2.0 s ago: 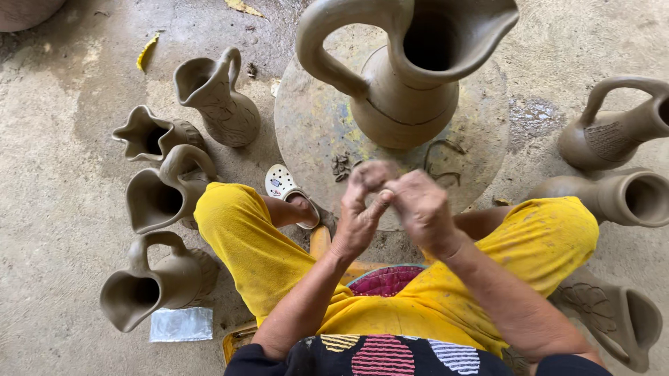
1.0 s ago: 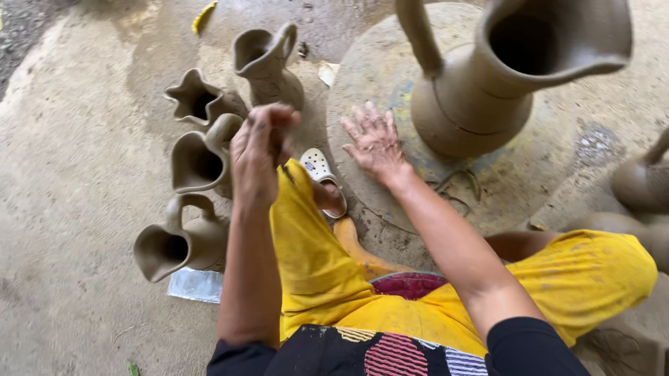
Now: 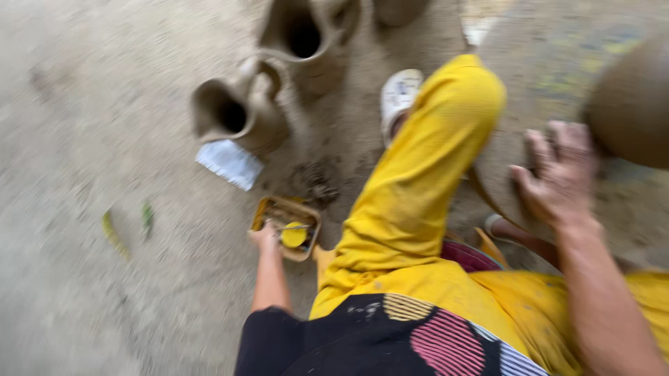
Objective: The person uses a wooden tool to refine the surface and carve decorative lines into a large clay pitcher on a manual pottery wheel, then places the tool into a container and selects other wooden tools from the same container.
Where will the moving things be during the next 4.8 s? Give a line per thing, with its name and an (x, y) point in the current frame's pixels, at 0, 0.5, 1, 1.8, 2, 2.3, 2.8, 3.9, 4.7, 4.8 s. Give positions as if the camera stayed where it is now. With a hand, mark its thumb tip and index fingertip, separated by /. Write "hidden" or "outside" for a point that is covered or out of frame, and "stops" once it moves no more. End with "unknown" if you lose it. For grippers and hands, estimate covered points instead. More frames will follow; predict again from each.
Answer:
orange plastic tool tray: (285, 227) (285, 227) (285, 227) (285, 227) (285, 227) (285, 227) (285, 227) (285, 227) (302, 233) (303, 236)
small round yellow container: (294, 235) hidden hidden hidden hidden hidden hidden hidden (315, 237) (317, 238)
handful of clay trimmings: outside outside outside outside outside (665, 242) (592, 217) (334, 202) (339, 183) (339, 183)
left hand: (267, 212)/(257, 212) (547, 214)/(551, 141) (620, 218)/(647, 174) outside outside outside (603, 164)/(616, 188) (311, 184)/(327, 188) (293, 246)/(301, 248) (299, 253)/(306, 256)
right hand: (516, 168)/(535, 138) (659, 198)/outside (662, 195)/outside outside outside outside/(662, 213) (663, 245)/outside outside/(666, 206) (641, 204)/(647, 196) (643, 201)/(653, 192)

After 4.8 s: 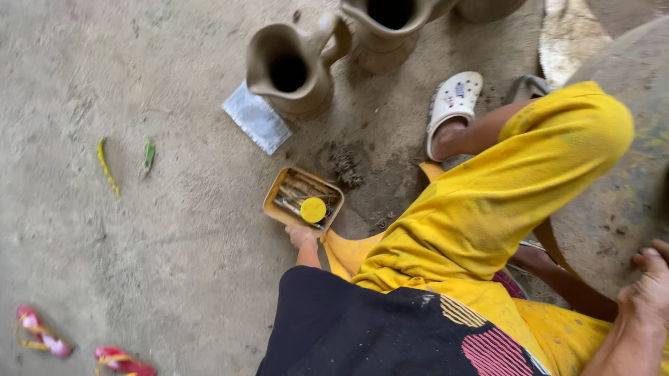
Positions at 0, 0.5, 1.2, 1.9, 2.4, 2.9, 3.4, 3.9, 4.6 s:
orange plastic tool tray: (303, 203) (321, 210) (643, 284) outside (607, 264) (617, 291) (596, 285) (627, 299) (618, 300)
small round yellow container: (313, 210) (323, 221) (552, 273) (610, 294) (557, 253) (579, 293) (613, 311) outside outside
left hand: (293, 219)/(298, 224) (299, 236)/(297, 230) (502, 239)/(519, 212) (535, 228)/(544, 215) (482, 168)/(496, 149) (500, 236)/(511, 213) (526, 272)/(531, 247) (570, 260)/(592, 248) (565, 294)/(586, 299)
right hand: (642, 245)/(654, 239) (651, 244)/(661, 241) outside/(668, 298) (633, 357)/(668, 343) (586, 347)/(634, 337) (591, 359)/(628, 346) (574, 325)/(619, 292) outside outside

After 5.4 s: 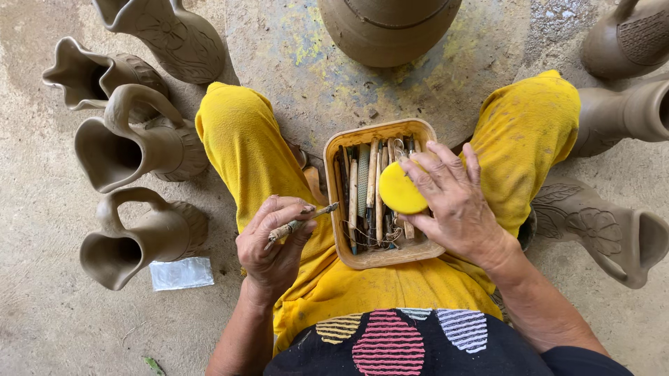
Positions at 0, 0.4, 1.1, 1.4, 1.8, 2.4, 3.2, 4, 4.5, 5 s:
orange plastic tool tray: (385, 193) (385, 193) (385, 193) (385, 193) (385, 193) (385, 193) (389, 198) (367, 232) (363, 256) (361, 260)
small round yellow container: (405, 187) (407, 164) (412, 174) (412, 174) (418, 150) (487, 117) (437, 81) stops
clay-crusted wooden stick tool: (302, 220) (300, 218) (294, 224) (297, 230) (299, 221) (356, 189) hidden hidden hidden hidden
left hand: (317, 218)/(305, 209) (315, 217)/(304, 207) (309, 220)/(298, 211) (315, 224)/(303, 216) (317, 219)/(306, 209) (369, 196)/(355, 162) (312, 196)/(292, 155) (415, 262)/(418, 223) (357, 258)/(382, 224) (376, 263)/(370, 222)
right hand: (402, 219)/(405, 163) (405, 199)/(407, 153) (401, 228)/(387, 219) (374, 224)/(357, 209) (412, 204)/(397, 189) (490, 143)/(500, 140) (490, 196)/(450, 140) (430, 284)/(425, 196) (429, 313)/(419, 204) (429, 318)/(417, 206)

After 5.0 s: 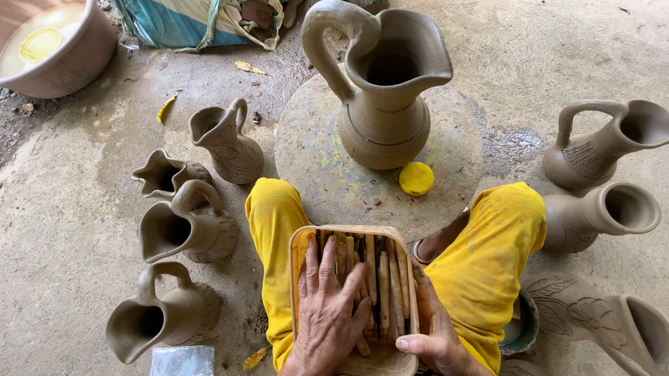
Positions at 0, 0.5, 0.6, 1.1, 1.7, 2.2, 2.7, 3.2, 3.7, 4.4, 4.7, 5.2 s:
orange plastic tool tray: (354, 302) (356, 300) (358, 297) (363, 290) (327, 296) (317, 286) (315, 286) (319, 289) (328, 291) (330, 291) (328, 295) (322, 298)
left hand: (367, 304)/(361, 265) (382, 312)/(395, 279) (378, 310)/(376, 272) (377, 318)/(358, 275) (271, 259)/(273, 245) (302, 257)/(294, 243) (336, 317)/(322, 279) (322, 279)/(307, 254) (326, 309)/(328, 287) (355, 289)/(320, 250) (368, 327)/(330, 280) (353, 323)/(328, 281)
right hand: (405, 340)/(398, 259) (407, 339)/(406, 258) (408, 339)/(406, 259) (410, 336)/(403, 264) (423, 262)/(389, 229) (376, 284)/(355, 246) (365, 281)/(355, 250) (367, 280)/(361, 250) (374, 272)/(367, 249) (377, 272)/(373, 249) (377, 273)/(370, 252) (375, 274)/(365, 252)

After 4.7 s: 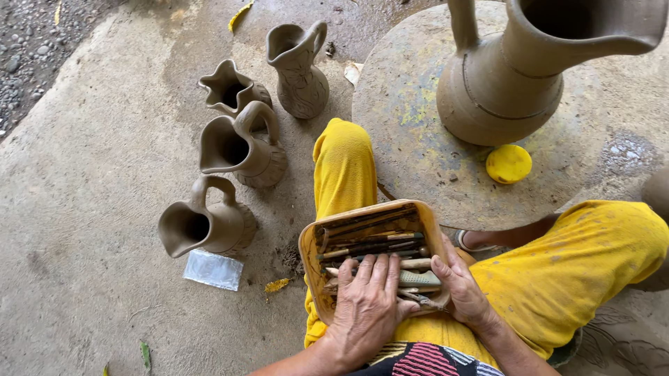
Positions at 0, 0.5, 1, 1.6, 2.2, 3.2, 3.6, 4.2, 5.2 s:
orange plastic tool tray: (374, 261) (372, 263) (383, 260) (406, 270) (436, 248) (443, 195) (441, 195) (455, 194) (455, 194)
bunch of wooden tools with a green-handled tool: (402, 279) (410, 283) (393, 239) (406, 248) (407, 202) (410, 184) (400, 184) (419, 193) (395, 168)
left hand: (419, 309)/(392, 251) (404, 300)/(391, 252) (390, 254)/(374, 230) (397, 277)/(391, 254) (408, 221)/(418, 211) (397, 168)/(409, 168) (399, 168)/(402, 170) (419, 179)/(421, 180) (406, 153)/(412, 155)
right hand: (437, 256)/(429, 231) (439, 258)/(426, 230) (455, 244)/(429, 223) (473, 255)/(447, 228) (504, 232)/(469, 217) (499, 198)/(483, 189) (489, 199)/(485, 189) (456, 236)/(460, 226) (454, 231)/(454, 209)

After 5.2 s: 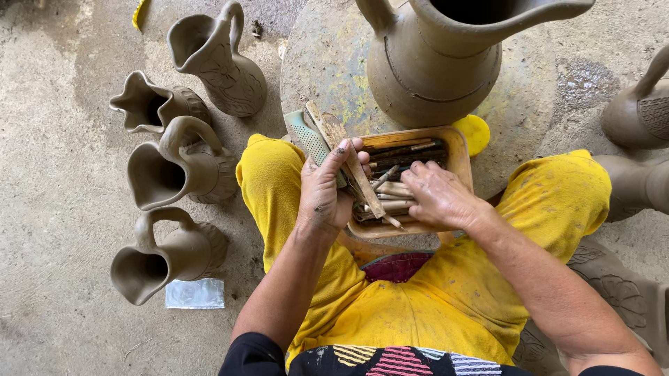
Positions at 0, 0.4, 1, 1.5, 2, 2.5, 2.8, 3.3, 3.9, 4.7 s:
bunch of wooden tools with a green-handled tool: (337, 162) (322, 158) (304, 153) (285, 153) (297, 162) (296, 173) (295, 174) (299, 173) (369, 164) (367, 152)
bunch of wooden stick tools: hidden hidden hidden hidden hidden (400, 191) (395, 191) (420, 174) (426, 168) (401, 176)
left hand: (344, 143)/(352, 143) (326, 146)/(334, 142) (303, 146)/(316, 141) (285, 146)/(299, 143) (297, 152)/(312, 149) (295, 162)/(309, 160) (296, 165)/(311, 162) (310, 167)/(315, 161) (395, 175)/(381, 150) (398, 165)/(372, 134)
right hand: (416, 206)/(413, 183) (422, 194)/(413, 177) (403, 213)/(401, 193) (407, 195)/(406, 186) (400, 211)/(391, 159) (409, 211)/(404, 168) (418, 204)/(403, 181) (426, 197)/(419, 174) (412, 190)/(404, 159) (391, 203)/(396, 138)

